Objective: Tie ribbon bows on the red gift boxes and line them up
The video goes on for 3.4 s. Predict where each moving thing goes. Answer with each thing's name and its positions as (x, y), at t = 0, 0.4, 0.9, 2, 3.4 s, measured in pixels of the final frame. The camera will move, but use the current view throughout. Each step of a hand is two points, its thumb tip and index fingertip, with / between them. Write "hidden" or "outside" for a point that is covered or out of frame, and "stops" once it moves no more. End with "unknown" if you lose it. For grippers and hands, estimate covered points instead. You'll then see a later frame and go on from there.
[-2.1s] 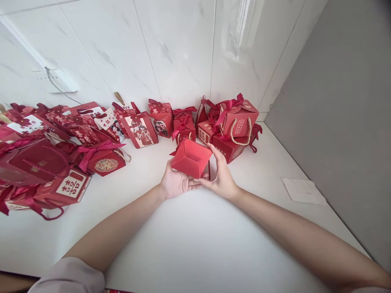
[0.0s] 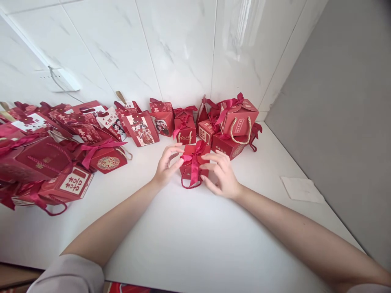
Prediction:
red gift box with ribbon bow and red cord handle: (194, 164) (186, 170) (183, 180) (181, 180) (196, 227)
left hand: (183, 160)/(183, 154) (179, 151)/(181, 160) (184, 170)/(174, 165) (187, 166)/(184, 163) (182, 242)/(205, 195)
right hand: (205, 177)/(200, 168) (205, 177)/(198, 176) (207, 175)/(202, 161) (215, 155)/(209, 162) (261, 202)/(250, 200)

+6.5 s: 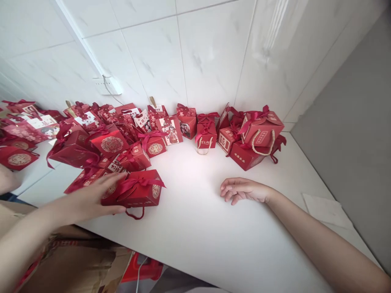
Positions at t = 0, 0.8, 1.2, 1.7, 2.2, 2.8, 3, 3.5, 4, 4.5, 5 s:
red gift box with ribbon bow and red cord handle: (141, 189) (230, 162) (228, 169) (224, 171) (224, 169) (227, 174) (227, 174) (221, 176) (224, 178) (222, 178) (217, 179)
red gift box with gold emblem and gold cord handle: (111, 187) (224, 141) (228, 147) stops
left hand: (119, 203)/(118, 171) (219, 160)/(214, 136) (211, 160)/(211, 147) (212, 162)/(213, 152) (209, 167)/(216, 162) (217, 177)/(215, 177) (218, 174)/(215, 173) (215, 156)/(211, 156) (218, 182)/(215, 174) (217, 168)/(208, 175) (217, 170)/(203, 170)
right hand: (229, 189)/(224, 190) (244, 164)/(249, 153) (250, 169)/(250, 152) (245, 160)/(248, 151) (225, 187)/(218, 182) (220, 187)/(218, 178) (224, 186)/(222, 184) (229, 189)/(229, 187) (235, 193)/(228, 187) (238, 182)/(232, 184) (242, 172)/(241, 181)

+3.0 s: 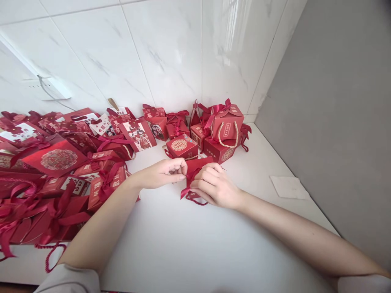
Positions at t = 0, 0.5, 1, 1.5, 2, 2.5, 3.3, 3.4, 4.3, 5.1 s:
red gift box with ribbon bow and red cord handle: (195, 175) (190, 179) (191, 181) (190, 181) (186, 183) (195, 188) (195, 187) (195, 187) (192, 183) (180, 177)
left hand: (186, 177)/(184, 177) (182, 158)/(178, 159) (187, 187)/(184, 178) (184, 171)/(176, 180) (186, 173)/(173, 176) (191, 186)/(182, 182) (195, 181)/(183, 174) (196, 181)/(189, 173) (192, 173)/(189, 158) (162, 173)/(179, 168)
right hand: (193, 189)/(192, 188) (199, 191)/(197, 189) (203, 195)/(197, 189) (205, 182)/(201, 185) (207, 171)/(209, 180) (198, 174)/(202, 179) (200, 169)/(201, 173) (201, 168)/(201, 172) (207, 194)/(196, 154) (198, 186)/(192, 159)

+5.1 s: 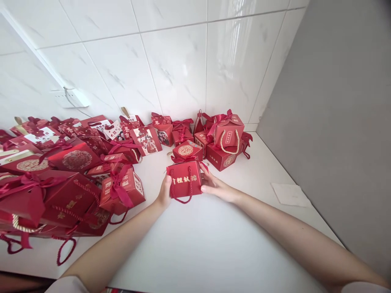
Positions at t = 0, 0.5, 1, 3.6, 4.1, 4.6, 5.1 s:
red gift box with ribbon bow and red cord handle: (185, 179) (188, 190) (191, 202) (214, 201) (215, 200) (217, 201) (211, 196)
red gift box with gold emblem and gold cord handle: (188, 152) (188, 152) (187, 156) (192, 124) stops
red gift box with round gold emblem and bow: (70, 199) (70, 199) (70, 199) hidden hidden (168, 149) (166, 141)
red gift box with round gold emblem and bow: hidden hidden hidden hidden hidden (139, 147) (141, 135)
dark red gift box with gold lettering and red cord: (95, 221) (95, 221) (95, 221) hidden hidden (174, 173) (175, 163)
red gift box with cream panels and bow: (122, 190) (122, 190) (122, 190) (122, 190) (160, 171) (196, 152) (194, 149)
right hand: (201, 188)/(196, 163) (199, 193)/(193, 187) (180, 158)/(177, 148) (203, 192)/(200, 188) (204, 190)/(202, 188) (205, 191)/(201, 183) (200, 187)/(197, 181)

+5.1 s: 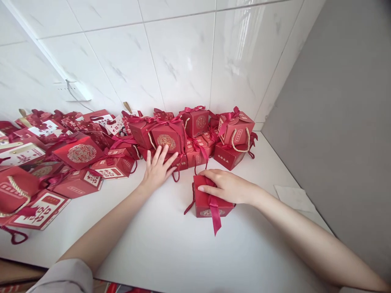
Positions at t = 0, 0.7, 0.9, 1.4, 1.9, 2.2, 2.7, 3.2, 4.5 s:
red gift box with ribbon bow and red cord handle: (213, 198) (217, 179) (216, 178) (205, 172) (209, 176) (214, 181) (210, 178) (209, 178) (202, 190)
left hand: (174, 168)/(177, 155) (212, 194)/(205, 161) (213, 189)/(206, 166) (208, 187)/(189, 161) (210, 193)/(196, 163) (210, 196)/(198, 163) (208, 194)/(192, 162) (205, 193)/(189, 158) (198, 171)/(191, 182)
right hand: (201, 187)/(198, 181) (212, 157)/(209, 152) (220, 154)/(216, 155) (223, 160)/(219, 158) (218, 171)/(211, 157) (218, 170)/(210, 162) (218, 166)/(213, 161) (220, 154)/(216, 153) (210, 176)/(219, 183)

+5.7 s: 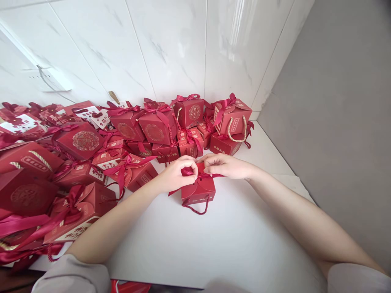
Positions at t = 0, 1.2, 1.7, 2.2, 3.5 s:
left hand: (196, 178)/(196, 179) (199, 179)/(195, 176) (198, 181)/(196, 181) (191, 179)/(184, 178) (188, 182)/(180, 188)

